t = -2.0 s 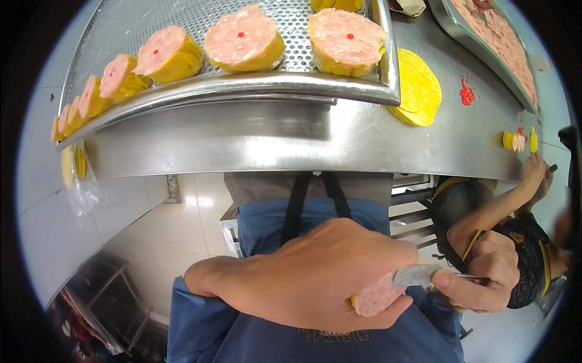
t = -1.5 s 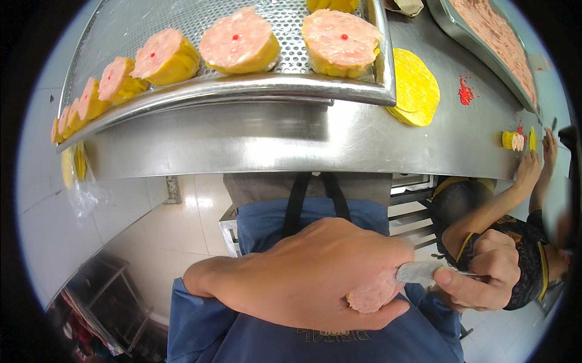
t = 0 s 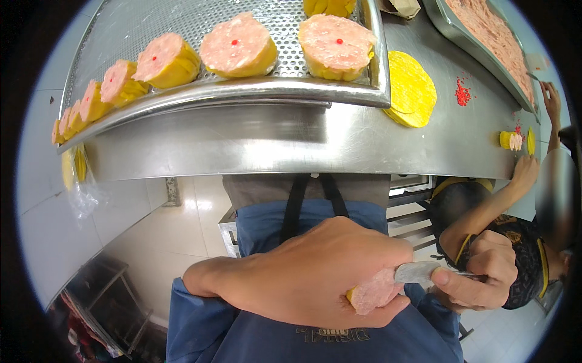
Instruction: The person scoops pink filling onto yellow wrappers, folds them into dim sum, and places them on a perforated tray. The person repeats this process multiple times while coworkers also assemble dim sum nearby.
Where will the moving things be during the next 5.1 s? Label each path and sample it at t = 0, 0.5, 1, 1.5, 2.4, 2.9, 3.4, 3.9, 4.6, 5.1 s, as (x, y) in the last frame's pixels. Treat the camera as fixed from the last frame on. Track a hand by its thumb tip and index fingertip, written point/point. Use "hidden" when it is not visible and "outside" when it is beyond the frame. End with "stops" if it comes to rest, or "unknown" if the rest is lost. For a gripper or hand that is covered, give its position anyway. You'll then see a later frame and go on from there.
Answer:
small metal spatula: (426, 272) (426, 267) (474, 129) (473, 190) (446, 176) (455, 112) (453, 112) (457, 114) (452, 110) (443, 124)
yellow dumpling with pink filling: (373, 292) (372, 287) (329, 273) (382, 227) (414, 170) outside (248, 4) outside stops
left hand: (400, 303)/(375, 277) (396, 301)/(377, 272) (371, 284)/(357, 273) (409, 253)/(400, 231) (417, 186)/(430, 155) outside (241, 24)/outside (218, 20)/outside (390, 135)/(407, 122) (426, 165)/(426, 154)
right hand: (429, 280)/(434, 282) (438, 277)/(437, 274) (482, 163)/(484, 140) (480, 204)/(482, 190) (462, 207)/(467, 188) (461, 144)/(465, 126) (461, 144)/(464, 126) (464, 144)/(467, 125) (457, 143)/(466, 124) (427, 164)/(437, 149)

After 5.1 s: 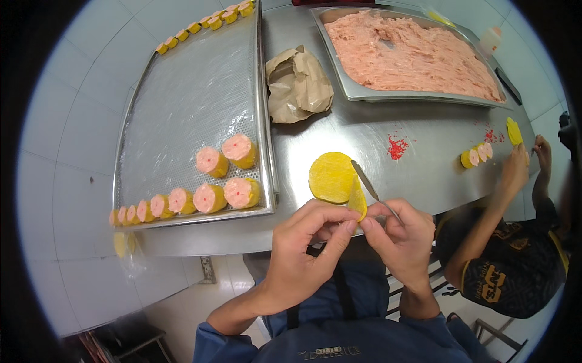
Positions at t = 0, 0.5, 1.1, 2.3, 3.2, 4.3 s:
small metal spatula: (370, 188) (384, 175) (399, 161) (385, 198) (422, 64) (410, 56)
yellow wrapper / dumpling: (357, 200) (338, 226) (342, 223) (367, 224) (298, 277) (282, 270)
round yellow wrapper: hidden (377, 210) (377, 189) hidden (374, 202) (374, 202)
creased yellow wrapper: hidden hidden hidden (367, 206) (327, 220) (327, 220)
left hand: (349, 228)/(349, 220) (322, 234)/(313, 226) (334, 229)/(344, 208) (353, 226)/(349, 219) (284, 263)/(290, 257) (274, 261)/(289, 255)
right hand: (363, 224)/(369, 209) (398, 202)/(401, 200) (393, 191)/(393, 190) (380, 221)/(382, 213) (429, 63)/(432, 63) (417, 52)/(414, 57)

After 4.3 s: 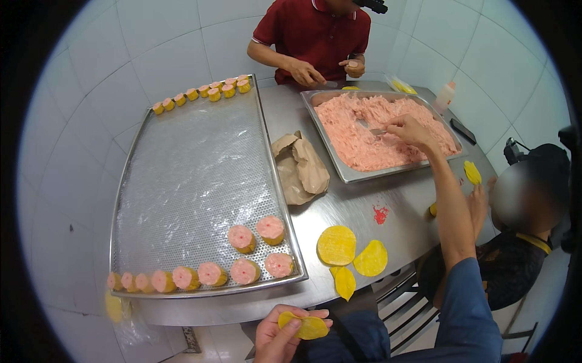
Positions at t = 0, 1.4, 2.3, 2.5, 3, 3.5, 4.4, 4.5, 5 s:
small metal spatula: (381, 132) (386, 262) (414, 155) (406, 144) (402, 139) (386, 142) (357, 306) (359, 313) (356, 344)
yellow wrapper / dumpling: (305, 326) (343, 301) (339, 305) (335, 308) (339, 310) (338, 311) (326, 310) (324, 311) (332, 351)
left hand: (298, 319)/(308, 312) (330, 295)/(346, 277) (335, 299)/(341, 279) (331, 303)/(336, 284) (337, 305)/(343, 288) (338, 310)/(344, 289) (316, 308)/(327, 281) (315, 310)/(326, 281) (345, 356)/(338, 333)
right hand: (387, 128)/(384, 132) (403, 263)/(390, 256) (427, 159)/(424, 154) (416, 144)/(416, 142) (414, 137)/(414, 140) (392, 139)/(395, 147) (389, 316)/(367, 304) (391, 320)/(369, 311) (385, 350)/(365, 342)

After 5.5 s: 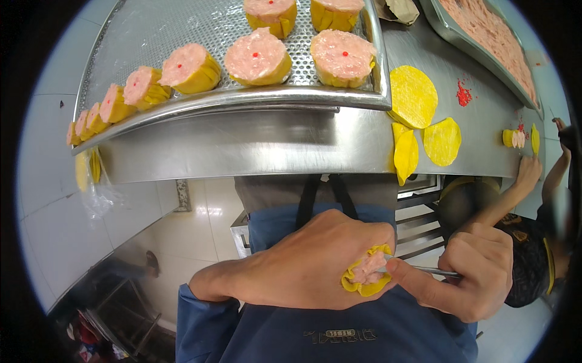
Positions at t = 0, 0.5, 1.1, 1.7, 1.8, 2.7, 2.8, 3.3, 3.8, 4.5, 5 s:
small metal spatula: (405, 269) (401, 268) (396, 260) (425, 270) (417, 280) (425, 266) (426, 271) (431, 273) (432, 264) (408, 273) (403, 277)
yellow wrapper / dumpling: (368, 271) (363, 267) (365, 271) (367, 276) (366, 279) (369, 283) (369, 280) (375, 273) (372, 277) (377, 287) (378, 290)
left hand: (384, 289)/(381, 264) (390, 289)/(370, 255) (390, 282)/(379, 256) (389, 295)/(373, 269) (391, 295)/(374, 273) (386, 294)/(375, 269) (388, 298)/(378, 274) (397, 295)/(370, 272) (394, 294)/(375, 274) (399, 294)/(382, 268) (400, 299)/(384, 276)
right hand: (420, 291)/(399, 266) (423, 278)/(423, 271) (416, 268)/(410, 271) (426, 281)/(439, 278) (421, 280)/(427, 284) (429, 279)/(431, 282) (427, 283)/(429, 287) (433, 280)/(433, 286) (431, 276)/(433, 282) (419, 275)/(420, 286) (416, 280)/(418, 292)

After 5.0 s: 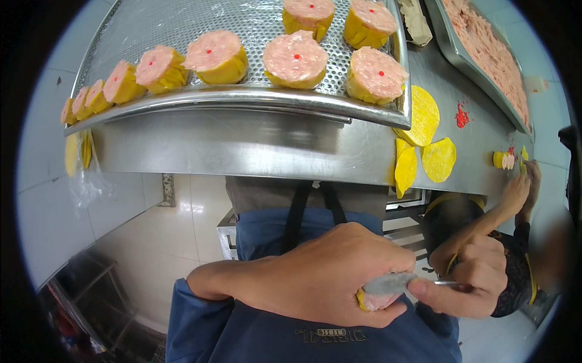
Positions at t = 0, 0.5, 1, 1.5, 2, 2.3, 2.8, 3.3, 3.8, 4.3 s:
small metal spatula: (398, 283) (413, 283) (415, 284) (417, 285) (448, 273) (429, 276) (410, 275) (409, 283) (412, 289) (412, 287)
yellow wrapper / dumpling: (376, 295) (375, 290) (373, 291) (373, 290) (372, 276) (375, 279) (381, 287) stops
left hand: (397, 304)/(383, 282) (399, 304)/(376, 278) (397, 307)/(388, 280) (396, 305)/(382, 283) (395, 303)/(384, 278) (402, 287)/(390, 266) (407, 296)/(387, 273) (402, 301)/(388, 272) (402, 307)/(388, 284) (401, 304)/(390, 282)
right hand: (408, 287)/(414, 297) (417, 287)/(423, 295) (416, 289)/(423, 295) (418, 293)/(425, 297) (436, 288)/(449, 277) (422, 287)/(445, 269) (416, 280)/(418, 286) (412, 287)/(415, 294) (410, 291)/(418, 298) (419, 288)/(421, 295)

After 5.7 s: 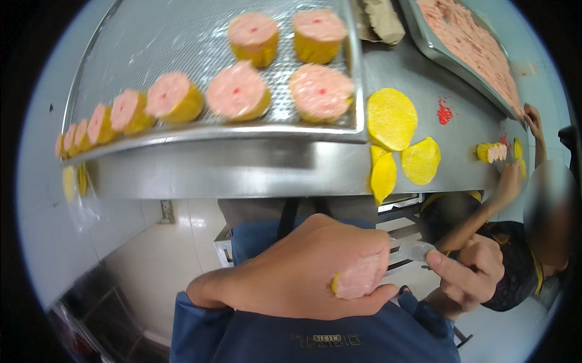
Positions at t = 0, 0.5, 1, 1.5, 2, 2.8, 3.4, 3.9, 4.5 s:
small metal spatula: (420, 251) (450, 138) (433, 228) (434, 210) (418, 141) (423, 128) (423, 124) (420, 121) (370, 263)
yellow wrapper / dumpling: (357, 277) (335, 267) (362, 240) (375, 199) (322, 213) (189, 45) (194, 46) (190, 41) (284, 32)
left hand: (385, 294)/(363, 278) (355, 277)/(390, 225) (392, 261)/(386, 234) (385, 221)/(394, 188) (318, 222)/(334, 181) (199, 56)/(200, 42) (208, 59)/(205, 46) (205, 58)/(207, 25) (417, 275)/(314, 134)
right hand: (427, 277)/(433, 254) (461, 172)/(462, 150) (447, 238)/(449, 220) (440, 241)/(450, 210) (435, 170)/(434, 151) (436, 157)/(435, 137) (435, 153)/(435, 134) (435, 151)/(435, 132) (383, 257)/(422, 228)

